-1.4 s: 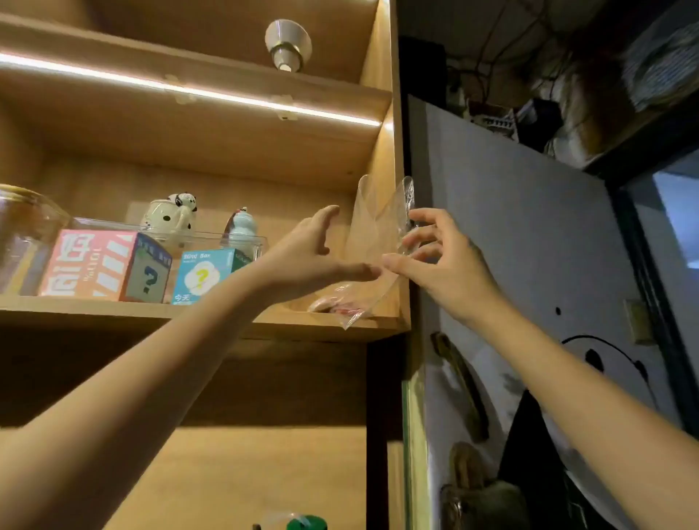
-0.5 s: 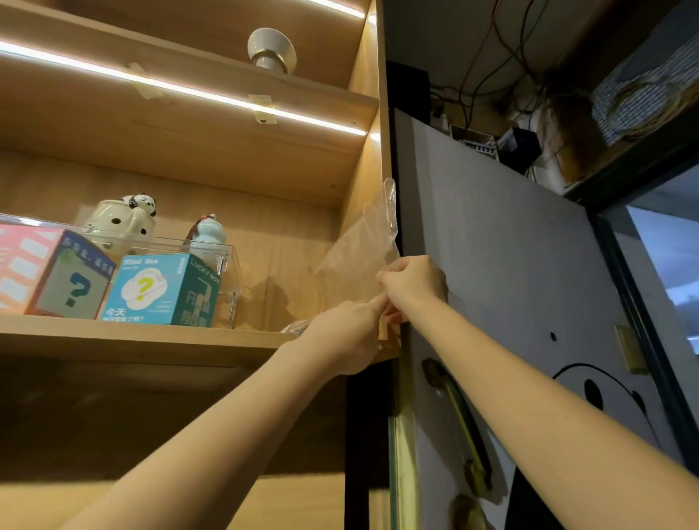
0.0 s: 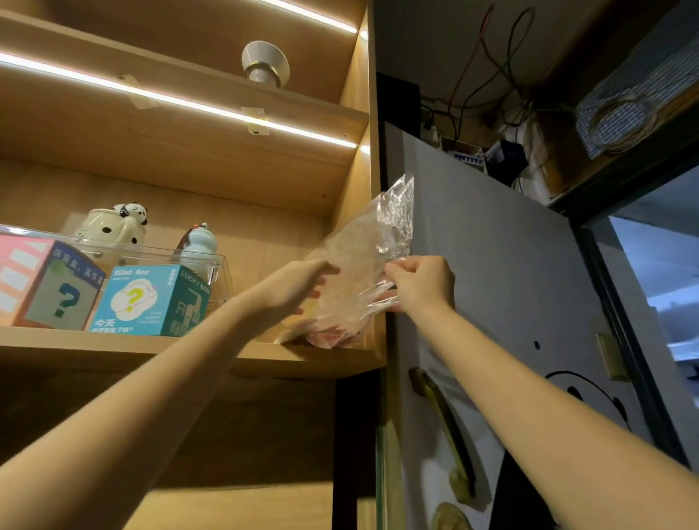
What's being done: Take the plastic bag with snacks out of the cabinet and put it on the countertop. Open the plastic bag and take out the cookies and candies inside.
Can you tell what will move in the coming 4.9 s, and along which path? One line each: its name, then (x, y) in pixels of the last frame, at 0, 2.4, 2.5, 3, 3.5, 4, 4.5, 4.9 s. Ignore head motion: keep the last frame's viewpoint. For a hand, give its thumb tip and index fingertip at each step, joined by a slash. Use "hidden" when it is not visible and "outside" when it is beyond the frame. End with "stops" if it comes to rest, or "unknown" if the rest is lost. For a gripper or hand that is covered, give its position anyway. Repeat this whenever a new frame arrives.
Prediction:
left hand: (333, 265)/(346, 268) outside unknown
right hand: (390, 264)/(384, 278) outside outside unknown

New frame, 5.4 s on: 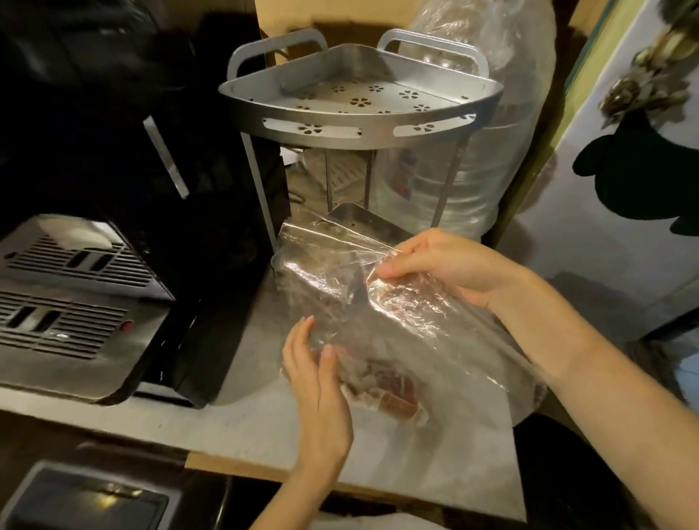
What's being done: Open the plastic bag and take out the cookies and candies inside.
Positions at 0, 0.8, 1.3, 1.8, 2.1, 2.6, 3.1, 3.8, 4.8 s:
clear plastic cookie bag: (393, 322) (379, 391) (403, 397) (403, 397) (403, 397) (404, 395) (399, 391) (392, 384) (428, 391)
clear plastic bag of red candies: (404, 339) (362, 389) (369, 388) stops
bunch of brown and white cookie packets: (377, 388) (301, 365) (328, 360) stops
left hand: (333, 346)/(317, 313) (367, 356)/(364, 322) (397, 362)/(385, 327) (416, 327)/(405, 296) (414, 330)/(402, 299) (408, 332)/(402, 301) (412, 339)/(409, 305) (447, 417)/(450, 376) (444, 407)/(449, 373)
right hand: (373, 272)/(371, 284) (444, 350)/(433, 350) (455, 357)/(471, 323) (425, 299)/(420, 276) (426, 303)/(423, 300) (459, 295)/(454, 293) (510, 313)/(505, 309) (456, 382)/(452, 382) (536, 365)/(555, 331)

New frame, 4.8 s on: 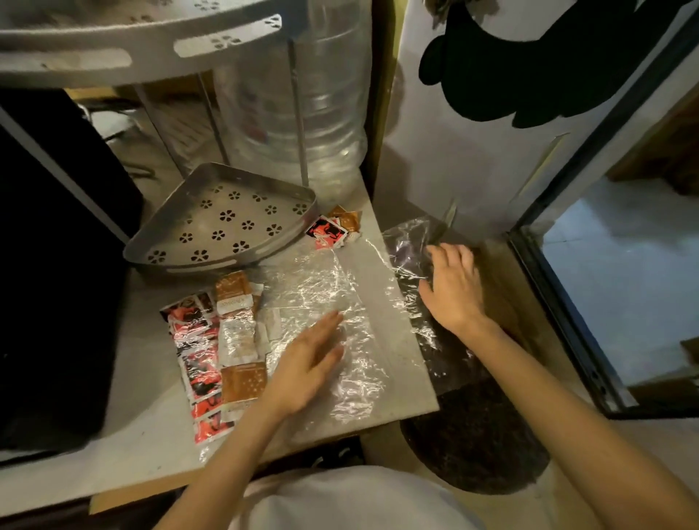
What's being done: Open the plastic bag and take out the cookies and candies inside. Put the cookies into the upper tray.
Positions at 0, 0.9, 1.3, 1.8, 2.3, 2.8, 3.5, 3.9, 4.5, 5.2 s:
clear plastic cookie bag: (339, 333) (321, 342) (330, 347) (313, 334) (303, 295) (198, 95) hidden hidden hidden outside
bunch of brown and white cookie packets: (240, 341) (254, 336) (267, 321) (263, 285) (281, 232) (212, 18) hidden hidden hidden outside
left hand: (348, 345)/(348, 311) (248, 373)/(215, 355) (259, 371)/(239, 361) (177, 283)/(222, 290) (260, 261)/(263, 262) (154, 33)/(146, 1) unknown
right hand: (424, 277)/(433, 242) (242, 322)/(229, 260) (264, 321)/(253, 279) (277, 264)/(280, 260) (298, 220)/(289, 214) outside unknown

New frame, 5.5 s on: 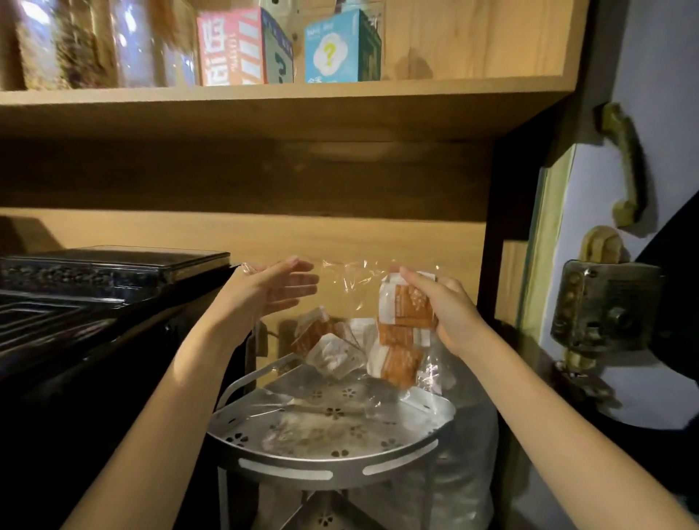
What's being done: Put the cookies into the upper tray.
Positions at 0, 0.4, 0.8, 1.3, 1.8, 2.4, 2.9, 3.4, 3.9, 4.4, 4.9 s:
clear plastic cookie bag: (349, 350) (348, 329) (348, 313) (348, 333) (349, 311) (360, 275) (355, 256) (372, 247) (427, 248) (513, 467) outside
bunch of brown and white cookie packets: (366, 337) (359, 358) (351, 358) (349, 377) (357, 368) (349, 408) (328, 421) stops
left hand: (300, 256)/(315, 266) (304, 243)/(316, 252) (289, 223)/(305, 231) (303, 252)/(285, 236) (292, 312)/(297, 315) (292, 258)/(298, 260) (283, 224)/(291, 224) (287, 213)/(293, 207) (311, 259)/(321, 233) (343, 368)/(352, 372) outside
right hand: (400, 268)/(398, 271) (398, 262)/(391, 264) (411, 244)/(403, 244) (400, 314)/(385, 315) (411, 297)/(398, 293) (412, 319)/(399, 294) (408, 288)/(398, 290) (453, 225)/(442, 232) (514, 266)/(493, 270) (583, 428)/(526, 377) outside/(537, 505)

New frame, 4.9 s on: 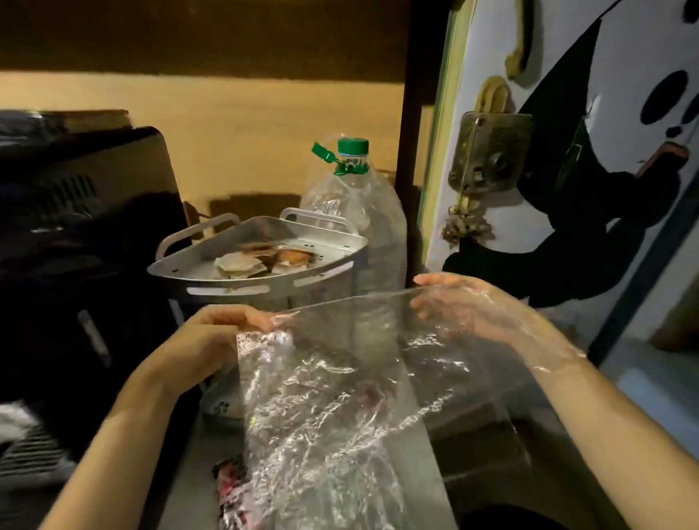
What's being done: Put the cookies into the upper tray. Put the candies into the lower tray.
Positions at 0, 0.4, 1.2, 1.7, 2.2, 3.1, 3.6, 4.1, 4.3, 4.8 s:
clear plastic cookie bag: (388, 382) (370, 470) (281, 506) outside outside outside stops
clear plastic bag of red candies: (306, 481) (306, 481) (306, 481) (306, 481) (306, 481) outside (301, 502) (303, 454) (325, 453) (308, 500)
left hand: (253, 352)/(270, 336) (306, 417)/(323, 417) outside/(226, 519) (233, 498)/(214, 455) (232, 499)/(220, 468) (300, 495)/(281, 451) (282, 494)/(270, 451) (286, 478)/(281, 464) (283, 442)/(305, 448) (262, 475)/(255, 460)
right hand: (434, 292)/(414, 282) (409, 364)/(400, 369) (317, 419)/(317, 404) (251, 448)/(255, 433) (293, 434)/(293, 409) (359, 463)/(365, 478) (343, 428)/(351, 422) (321, 391)/(317, 389) (332, 373)/(323, 368) (384, 431)/(373, 427)

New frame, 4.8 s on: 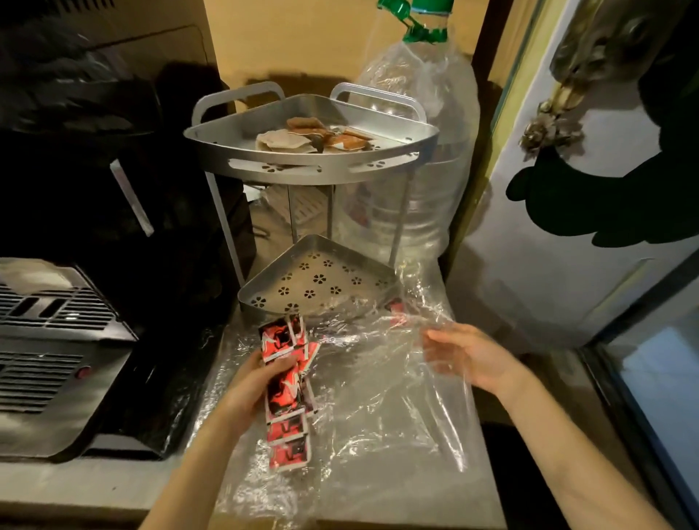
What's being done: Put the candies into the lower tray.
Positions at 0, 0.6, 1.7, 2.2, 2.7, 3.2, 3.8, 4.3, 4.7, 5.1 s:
clear plastic bag of red candies: (355, 388) (350, 406) (350, 409) (373, 407) (350, 407) (340, 406) (335, 400) (332, 379) (350, 351) (389, 367)
left hand: (301, 362)/(292, 349) (313, 365)/(298, 337) (394, 397)/(388, 360) (398, 401)/(388, 361) (379, 366)/(381, 350) (292, 404)/(249, 398) (298, 409)/(267, 405) (303, 385)/(287, 354) (321, 351)/(331, 322) (310, 306)/(331, 322)
right hand: (428, 339)/(416, 334) (412, 381)/(418, 365) (436, 347)/(467, 314) (482, 379)/(479, 364) (438, 336)/(442, 310) (292, 357)/(292, 336) (294, 379)/(291, 340) (312, 337)/(307, 324) (346, 328)/(335, 319) (379, 337)/(373, 319)

